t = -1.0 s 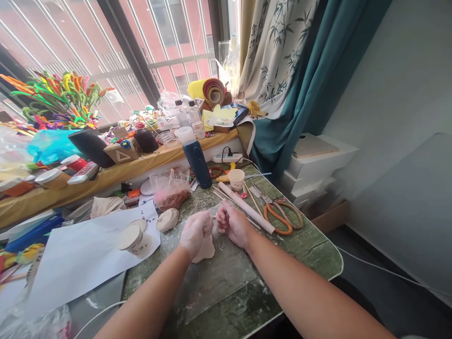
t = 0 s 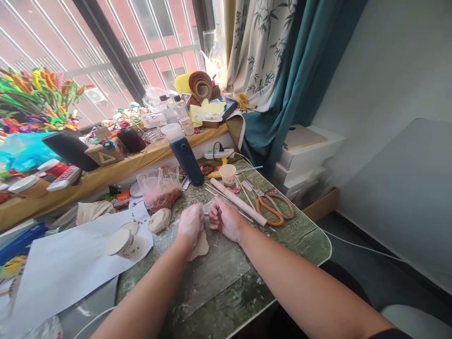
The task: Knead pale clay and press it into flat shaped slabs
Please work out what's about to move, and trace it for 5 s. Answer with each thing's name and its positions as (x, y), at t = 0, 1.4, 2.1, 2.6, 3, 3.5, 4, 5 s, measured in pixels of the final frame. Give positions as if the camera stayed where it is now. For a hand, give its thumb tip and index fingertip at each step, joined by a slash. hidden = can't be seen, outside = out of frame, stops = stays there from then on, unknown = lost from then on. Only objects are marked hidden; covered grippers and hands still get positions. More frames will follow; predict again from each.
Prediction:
pale clay slab: (200, 245) (196, 255) (200, 250) (198, 249) (198, 249) (196, 245) (196, 245) (202, 243)
left hand: (205, 201)/(198, 213) (205, 228)/(194, 243) (200, 225)/(188, 243) (204, 223)/(192, 237) (208, 220)/(198, 233) (196, 211)/(186, 224) (189, 214)/(178, 228) (210, 250)/(204, 221)
right hand: (216, 193)/(217, 214) (214, 198)/(217, 217) (213, 198)/(216, 217) (212, 199)/(216, 218) (211, 200)/(215, 218) (210, 200)/(215, 218) (209, 201)/(214, 218) (212, 198)/(215, 217)

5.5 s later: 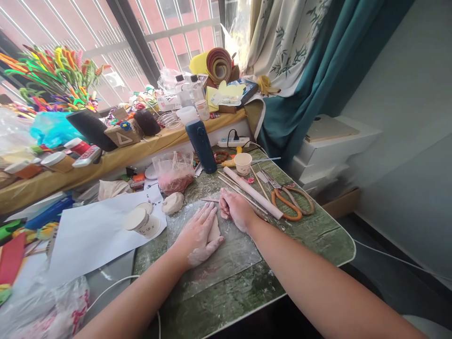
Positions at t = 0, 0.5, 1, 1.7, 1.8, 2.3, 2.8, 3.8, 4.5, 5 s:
pale clay slab: (213, 230) (213, 238) (213, 247) (214, 237) (214, 237) (220, 251) (221, 267) (229, 277) (228, 297) (221, 282)
left hand: (222, 240)/(219, 209) (221, 255)/(226, 217) (221, 272)/(231, 229) (224, 237)/(213, 213) (224, 239)/(216, 214) (228, 267)/(234, 228) (228, 303)/(245, 247) (231, 297)/(244, 255) (231, 335)/(253, 284) (220, 314)/(239, 266)

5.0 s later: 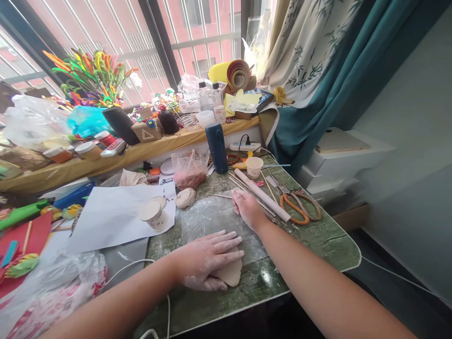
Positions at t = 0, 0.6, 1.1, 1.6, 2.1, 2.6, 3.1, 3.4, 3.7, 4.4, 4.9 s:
pale clay slab: (229, 270) (235, 274) (232, 292) (225, 312) (223, 296) (222, 280) (221, 290) (227, 305) (215, 266) (209, 231) hidden
left hand: (227, 298)/(247, 258) (247, 305)/(251, 244) (236, 328)/(256, 264) (213, 326)/(252, 287) (224, 325)/(248, 305) (212, 303)/(230, 289) outside/(234, 327) (213, 338)/(236, 316) (208, 267)/(210, 264) (210, 226)/(203, 219) (229, 210)/(229, 212)
right hand: (232, 192)/(234, 206) (218, 212)/(217, 213) (219, 214)/(217, 215) (220, 213)/(218, 215) (220, 214)/(218, 215) (221, 214)/(219, 215) (221, 213)/(219, 215) (221, 213)/(219, 215) (221, 213)/(219, 215) (225, 204)/(221, 206) (237, 191)/(232, 192)

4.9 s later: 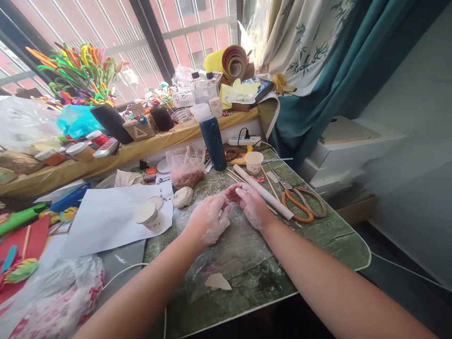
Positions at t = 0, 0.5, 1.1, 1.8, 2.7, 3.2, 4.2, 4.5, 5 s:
small pale clay fragment: (218, 282) (218, 282) (218, 282) (224, 292) (216, 258) (229, 238) (228, 239) (227, 238) hidden
left hand: (227, 210)/(227, 211) (230, 201)/(231, 205) (226, 204)/(227, 204) (220, 294)/(228, 298) (220, 263)/(229, 252) (214, 235)/(220, 219) (211, 235)/(222, 223) (210, 234)/(221, 222) (212, 237)/(222, 221)
right hand: (235, 189)/(230, 190) (241, 184)/(235, 185) (239, 185)/(234, 188) (234, 192)/(228, 195) (234, 190)/(229, 197) (233, 193)/(229, 197) (220, 246)/(225, 231) (229, 245)/(228, 230) (227, 240)/(226, 233)

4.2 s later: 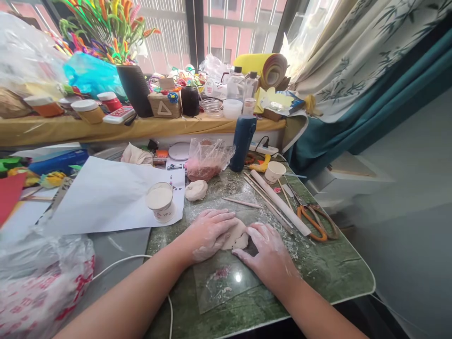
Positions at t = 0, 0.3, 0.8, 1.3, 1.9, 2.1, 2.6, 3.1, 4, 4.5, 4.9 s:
pale clay slab: (233, 234) (235, 234) (236, 233) (236, 234) (231, 234) (231, 232) (219, 235) (216, 243) (226, 234) (224, 239) (227, 234)
left hand: (228, 234)/(240, 224) (228, 233)/(240, 224) (230, 238)/(242, 222) (227, 234)/(242, 223) (222, 225)/(233, 218) (214, 212)/(222, 208) (213, 209)/(219, 209) (211, 208)/(219, 207) (215, 208)/(221, 209) (213, 204)/(221, 205) (210, 201)/(218, 203)
right hand: (236, 249)/(243, 234) (246, 249)/(247, 233) (244, 244)/(243, 235) (241, 272)/(241, 239) (235, 261)/(232, 234) (254, 202)/(255, 238) (224, 203)/(234, 230) (206, 216)/(221, 240) (231, 196)/(240, 219) (213, 202)/(227, 225) (219, 212)/(220, 215)

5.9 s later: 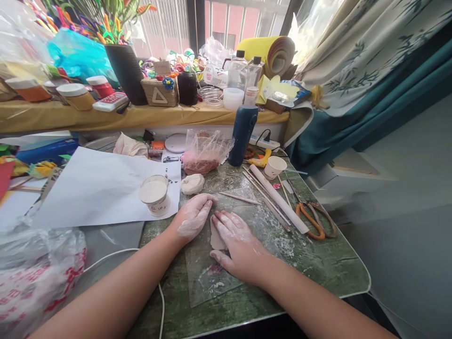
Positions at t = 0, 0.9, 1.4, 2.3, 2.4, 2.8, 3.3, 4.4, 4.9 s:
pale clay slab: (220, 235) (220, 236) (218, 233) (223, 238) (225, 239) (227, 234) (221, 237) (226, 269) (228, 275)
left hand: (211, 202)/(217, 205) (217, 207)/(224, 202) (217, 201)/(228, 195) stops
right hand: (213, 255)/(213, 218) (218, 246)/(216, 213) (212, 241)/(219, 211) (218, 264)/(213, 220) (219, 270)/(213, 223) (228, 241)/(240, 208) (214, 261)/(223, 219) (231, 305)/(212, 260) (233, 307)/(211, 263)

